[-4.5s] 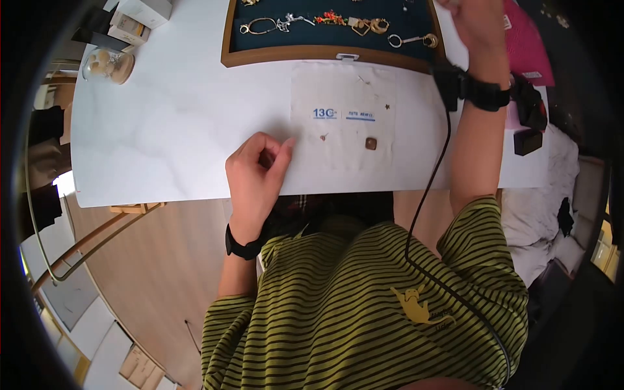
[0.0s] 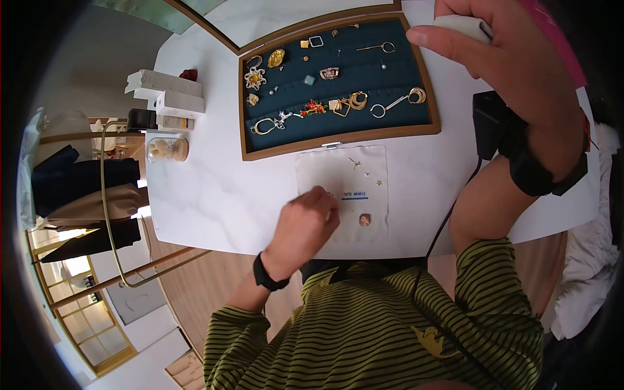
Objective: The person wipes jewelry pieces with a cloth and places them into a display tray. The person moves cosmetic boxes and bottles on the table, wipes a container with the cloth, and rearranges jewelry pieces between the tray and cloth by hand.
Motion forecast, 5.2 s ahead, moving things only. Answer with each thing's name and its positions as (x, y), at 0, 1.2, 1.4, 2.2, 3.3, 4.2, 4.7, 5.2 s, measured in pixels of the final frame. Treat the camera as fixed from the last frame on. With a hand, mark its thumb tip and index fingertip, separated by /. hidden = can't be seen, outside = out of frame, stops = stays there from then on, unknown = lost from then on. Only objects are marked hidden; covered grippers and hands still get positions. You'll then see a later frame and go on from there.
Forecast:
small pearl stud earring: (369, 174) (369, 174) (369, 174) hidden (343, 89) (361, 66) stops
thin pin earring: (353, 162) (353, 162) (353, 162) (353, 162) (353, 162) hidden hidden (340, 160)
left hand: (329, 211)/(329, 206) (298, 118)/(302, 112) (346, 186)/(350, 176) (365, 161)/(366, 158) (342, 95)/(343, 88) (352, 167)/(355, 163) (355, 169)/(353, 167) (338, 158)/(343, 152)

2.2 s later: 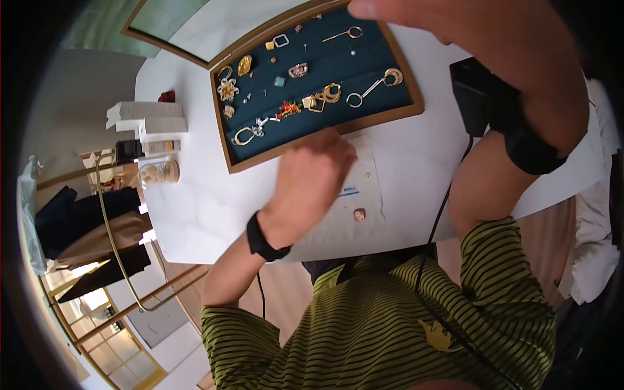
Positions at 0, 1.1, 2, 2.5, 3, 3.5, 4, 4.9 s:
small white remote: hidden hidden hidden hidden (349, 143) (337, 159) (337, 158) (406, 86)
small pearl stud earring: hidden (314, 86) (331, 58) stops
thin pin earring: (338, 159) (338, 159) hidden hidden (321, 162) (320, 161) (324, 166) (385, 85)
left hand: (347, 159)/(348, 155) (312, 93)/(311, 85) (338, 166)/(339, 161) (341, 167)/(339, 166) (318, 160)/(323, 153) (318, 165)/(329, 158) (319, 170)/(328, 164) (316, 171)/(322, 167)

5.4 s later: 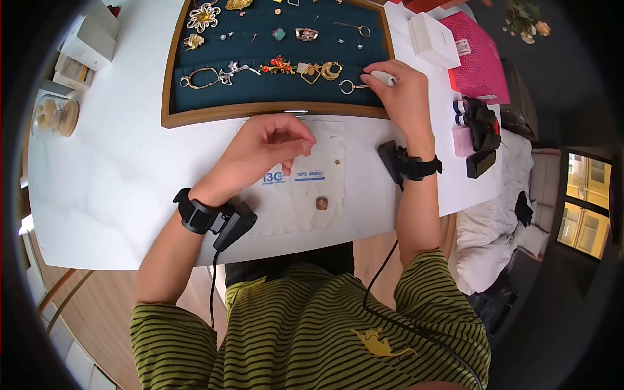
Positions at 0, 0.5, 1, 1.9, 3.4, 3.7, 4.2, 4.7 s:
small white remote: (383, 78) (379, 140) (359, 135) (366, 142) (384, 75) (378, 73) (381, 146) (367, 168)
tiny silver stud earring: (335, 136) (335, 136) (335, 136) hidden (363, 74) (357, 75) hidden hidden
left hand: (306, 146)/(310, 145) (304, 144)/(313, 143) (307, 141)/(311, 142) (301, 144)/(307, 147) (302, 135)/(261, 152) (301, 135)/(262, 153) (299, 117)/(259, 142) (299, 109)/(255, 142)
right hand: (372, 76)/(374, 70) (366, 145)/(365, 135) (344, 140)/(343, 130) (357, 148)/(355, 139) (370, 78)/(372, 74) (364, 76)/(367, 72) (364, 138)/(365, 132) (348, 164)/(351, 158)

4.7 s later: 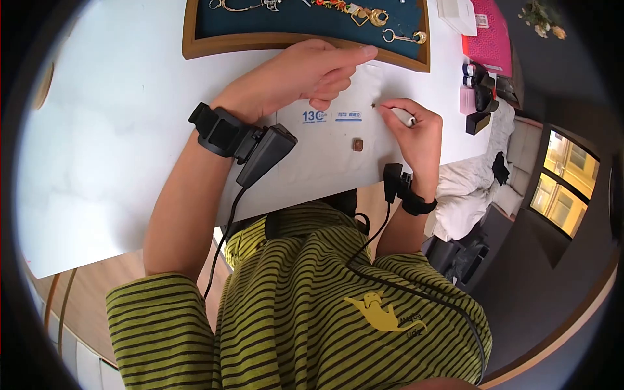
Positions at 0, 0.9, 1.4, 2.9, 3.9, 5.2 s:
small star stud earring: (373, 104) (373, 104) (381, 103) outside hidden hidden
small white remote: (404, 116) (417, 114) (406, 113) (430, 1) (369, 82) (357, 84)
left hand: (370, 51)/(315, 77) (373, 59)/(318, 80) (379, 58)/(331, 79) (376, 60)/(324, 75) (361, 27)/(310, 75) (365, 38)/(314, 76)
right hand: (384, 110)/(388, 104) (388, 108)/(393, 105) (385, 108)/(391, 103) outside (355, 82)/(358, 76) (354, 90)/(358, 86)

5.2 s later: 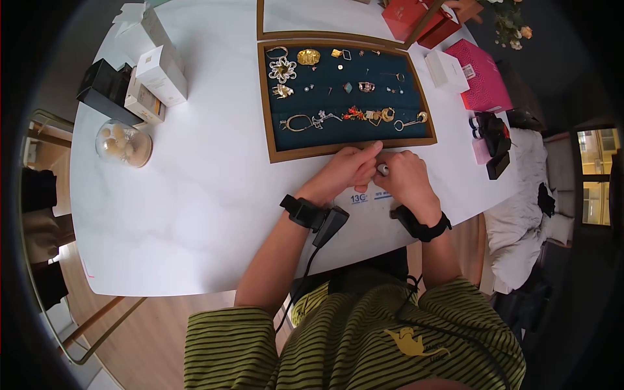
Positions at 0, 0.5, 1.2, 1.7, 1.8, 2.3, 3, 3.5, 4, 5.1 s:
square gem earring: (393, 214) (393, 214) (393, 214) (393, 214) (393, 214) (393, 214) (393, 214) (392, 212) (392, 212) (420, 93)
small white remote: (382, 170) (385, 169) (419, 127) (403, 108) (402, 108) (420, 132) (407, 212) (404, 210) (403, 209) (433, 94)
right hand: (381, 174)/(383, 171) (382, 173)/(385, 169) (414, 132)/(414, 127) (398, 112)/(399, 108) (397, 111)/(398, 108) (411, 134)/(410, 130) (398, 219)/(400, 213) (393, 217)/(400, 209) (393, 216)/(399, 210) (422, 95)/(426, 94)

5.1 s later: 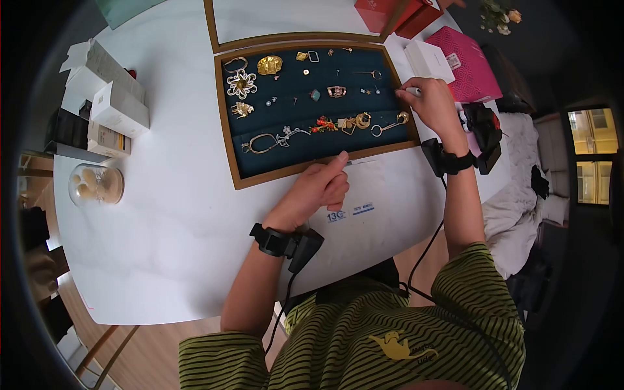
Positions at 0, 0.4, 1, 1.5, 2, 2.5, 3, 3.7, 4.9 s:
square gem earring: (399, 92) (392, 81) (372, 48) (373, 60) stops
small white remote: (413, 92) (406, 80) hidden hidden hidden (404, 188) (401, 171) stops
left hand: (342, 149)/(320, 191) (341, 149)/(319, 191) (341, 149)/(319, 191) (342, 151)/(321, 191) (343, 157)/(319, 196) (155, 219)/(176, 277) (200, 181)/(200, 202) (258, 152)/(256, 128) (96, 164)/(70, 176)
right hand: (401, 94)/(405, 92) (395, 80)/(399, 77) (373, 51)/(375, 46) (439, 56)/(437, 64) (370, 189)/(383, 197) (391, 174)/(400, 190) (389, 177)/(396, 190) stops

